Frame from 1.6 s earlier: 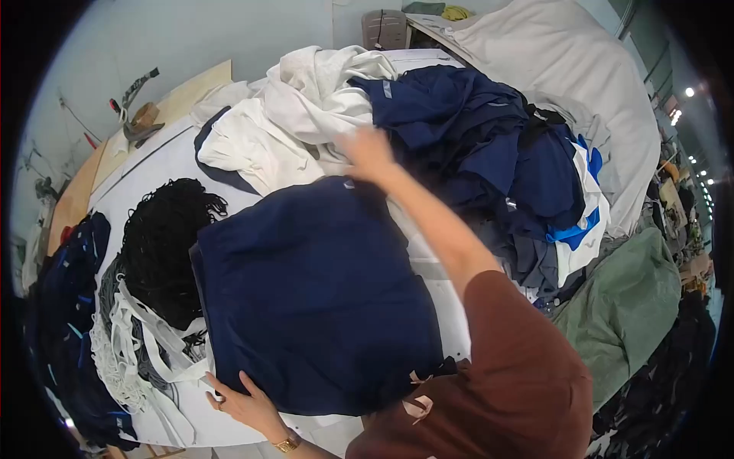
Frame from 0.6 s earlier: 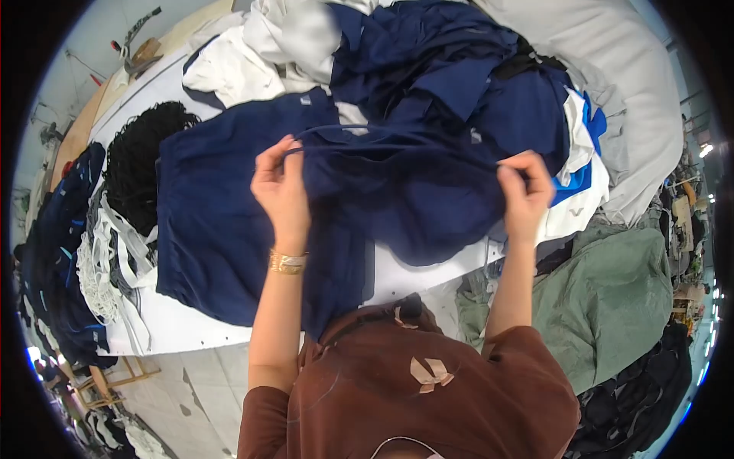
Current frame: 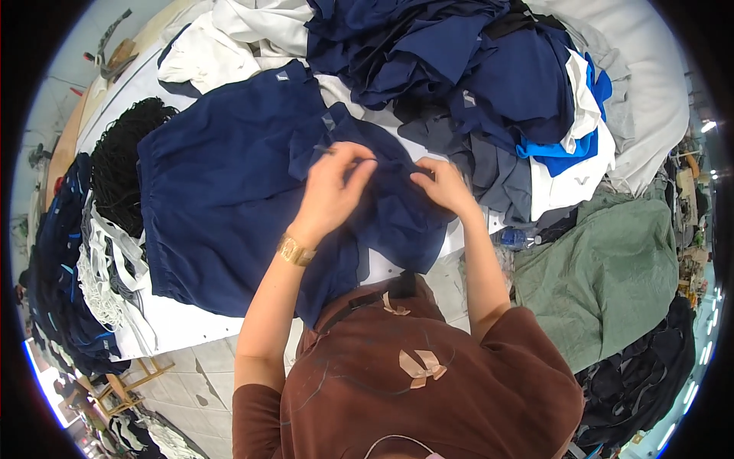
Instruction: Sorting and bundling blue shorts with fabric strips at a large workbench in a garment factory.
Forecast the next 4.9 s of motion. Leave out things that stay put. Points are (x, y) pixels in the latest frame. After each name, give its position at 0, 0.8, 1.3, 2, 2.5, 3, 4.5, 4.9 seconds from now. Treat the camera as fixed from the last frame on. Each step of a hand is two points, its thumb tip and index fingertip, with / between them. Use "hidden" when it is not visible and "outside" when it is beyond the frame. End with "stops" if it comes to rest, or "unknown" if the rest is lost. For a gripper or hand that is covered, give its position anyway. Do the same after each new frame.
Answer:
navy blue shorts: (388, 201) (387, 208) (394, 78) (323, 33) (381, 147) (250, 218) (264, 235) (264, 235)
navy blue shorts: hidden hidden hidden hidden hidden hidden (310, 79) (267, 119)
left hand: (370, 163)/(368, 157) (342, 171)/(329, 175) outside (115, 77)/(93, 41) (288, 329)/(239, 335) (166, 299)/(156, 304) (296, 137)/(299, 115) (200, 196)/(213, 179)
right hand: (415, 178)/(417, 168) (457, 196)/(450, 201) (526, 63)/(546, 50) unknown

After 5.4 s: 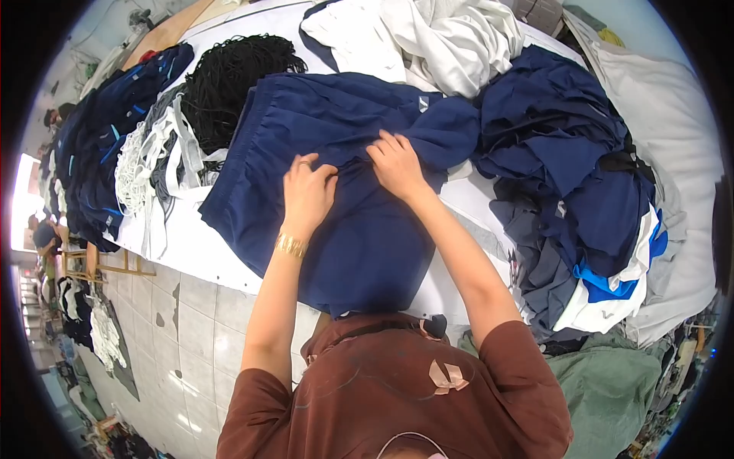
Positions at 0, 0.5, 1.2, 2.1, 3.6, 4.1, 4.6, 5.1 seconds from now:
navy blue shorts: (396, 135) (411, 163) (415, 163) (421, 210) (335, 197) (388, 168) stops
left hand: (330, 176)/(332, 170) (342, 160)/(353, 164) (336, 223)/(351, 179) (354, 269)/(382, 230) (221, 215)/(216, 204) (217, 187)/(206, 185) (431, 224)/(430, 210) (453, 330)/(458, 327)
right hand: (381, 162)/(372, 149) (458, 179)/(454, 166) (388, 219)/(371, 218) (453, 289)/(467, 248) (255, 116)/(256, 101) (438, 252)/(440, 241) (426, 350)/(423, 346) (416, 370)/(419, 359)

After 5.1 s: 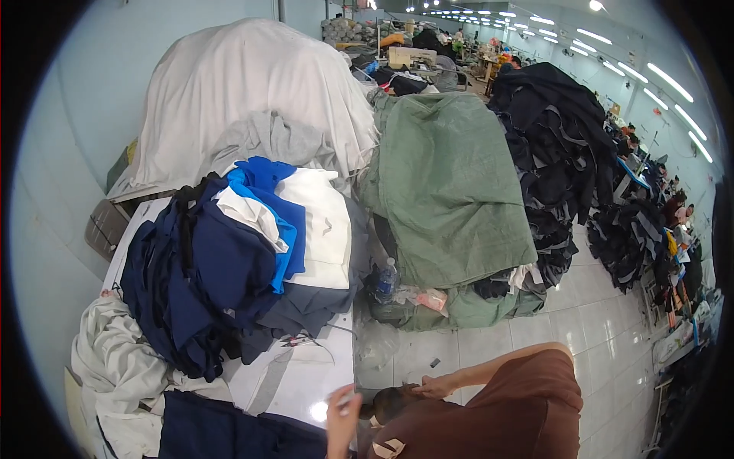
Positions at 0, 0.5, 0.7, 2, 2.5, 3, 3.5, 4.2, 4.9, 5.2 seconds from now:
small teal and white tool: hidden hidden hidden (270, 453) outside outside outside outside outside outside
left hand: (355, 401)/(353, 394) (409, 410)/(408, 412) (410, 410)/(413, 410) outside outside outside outside outside outside outside
right hand: (421, 399)/(411, 396) (435, 423)/(430, 418) (430, 418)/(425, 416) (283, 452)/(256, 442) (242, 425)/(233, 424) outside unknown

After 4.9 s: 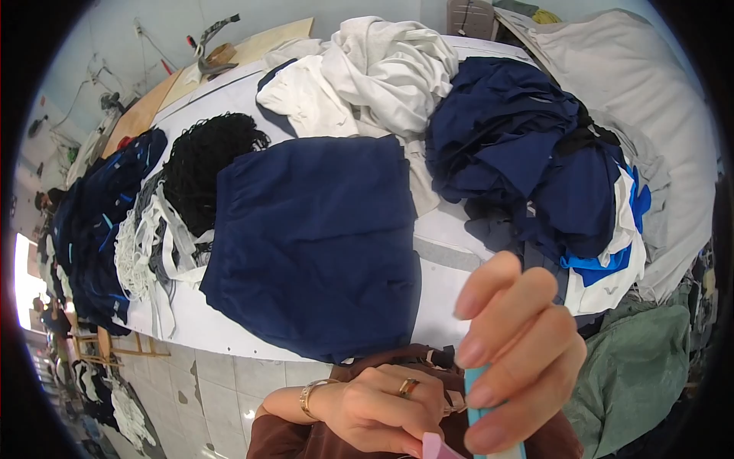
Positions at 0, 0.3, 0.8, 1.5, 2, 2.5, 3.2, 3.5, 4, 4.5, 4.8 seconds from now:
small teal and white tool: (484, 413) (472, 409) (474, 413) (468, 414) (475, 415) (484, 410) (492, 410) (487, 416) (494, 421) (487, 419) (474, 427)
left hand: (420, 450)/(423, 435) (415, 447)/(416, 437) outside/(417, 446) (410, 436)/(409, 432) outside/(429, 450) outside/(444, 450) outside/(464, 438) outside/(452, 440) (427, 458)/(443, 442) outside/(445, 443) outside/(454, 443)
right hand: outside/(464, 453) outside/(465, 448) (500, 448)/(477, 431) (473, 426)/(460, 406) (470, 443)/(473, 432) (484, 446)/(485, 428) (490, 433)/(498, 418) (485, 438)/(492, 422) outside/(503, 439) outside/(495, 438) (485, 422)/(468, 405)

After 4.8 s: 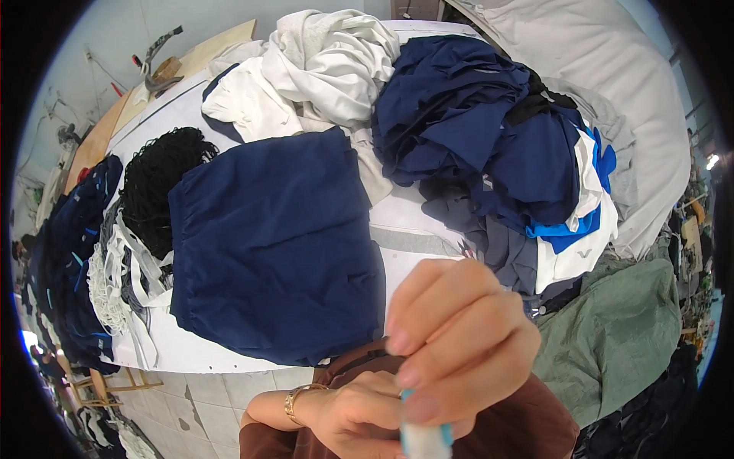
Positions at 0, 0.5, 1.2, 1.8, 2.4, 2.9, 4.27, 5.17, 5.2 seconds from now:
navy blue shorts: (447, 78) (447, 78) hidden hidden hidden hidden (448, 81) (469, 32) (448, 49)
small teal and white tool: (425, 434) (443, 406) hidden (467, 343) (192, 371) hidden hidden hidden hidden
left hand: outside/(426, 440) outside/(454, 443) outside outside outside (103, 451)/outside (308, 308)/(316, 304) (323, 146)/(306, 123) (332, 141)/(313, 115)
right hand: (436, 429)/(416, 409) outside unknown

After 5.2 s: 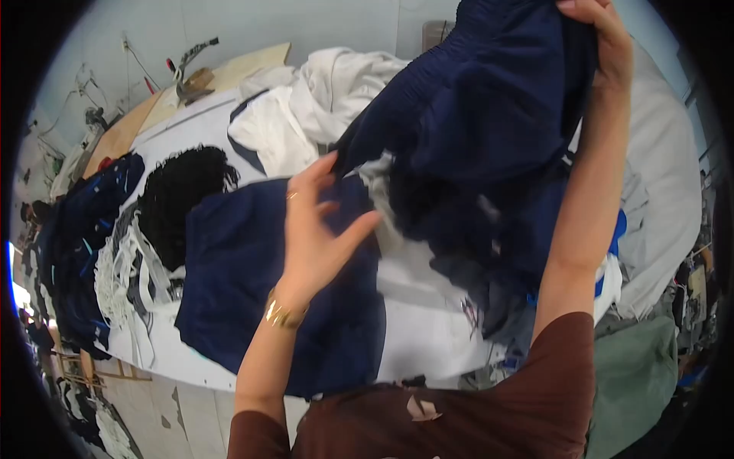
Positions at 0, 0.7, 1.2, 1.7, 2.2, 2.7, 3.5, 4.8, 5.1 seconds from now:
navy blue shorts: (482, 109) (357, 303) (350, 306) (359, 318) (354, 316) (355, 311) (365, 313) (355, 320) (355, 320)
small thread snips: (472, 314) (472, 314) (472, 314) (472, 314) (472, 314) (472, 314) (473, 304) (435, 298) (443, 260)
left hand: (353, 208)/(336, 180) (289, 328)/(280, 312) (302, 344)/(277, 288) (314, 368)/(297, 319) (298, 359)/(297, 338) (315, 364)/(312, 347) (374, 329)/(368, 335) (292, 323)/(300, 334) (169, 354)/(176, 360)
right hand: (574, 14)/outside (425, 326)/(415, 310) (398, 332)/(410, 316) (399, 360)/(420, 347) (367, 351)/(366, 344) (385, 331)/(386, 332) (473, 308)/(479, 307) (426, 304)/(438, 305) (440, 263)/(453, 254)

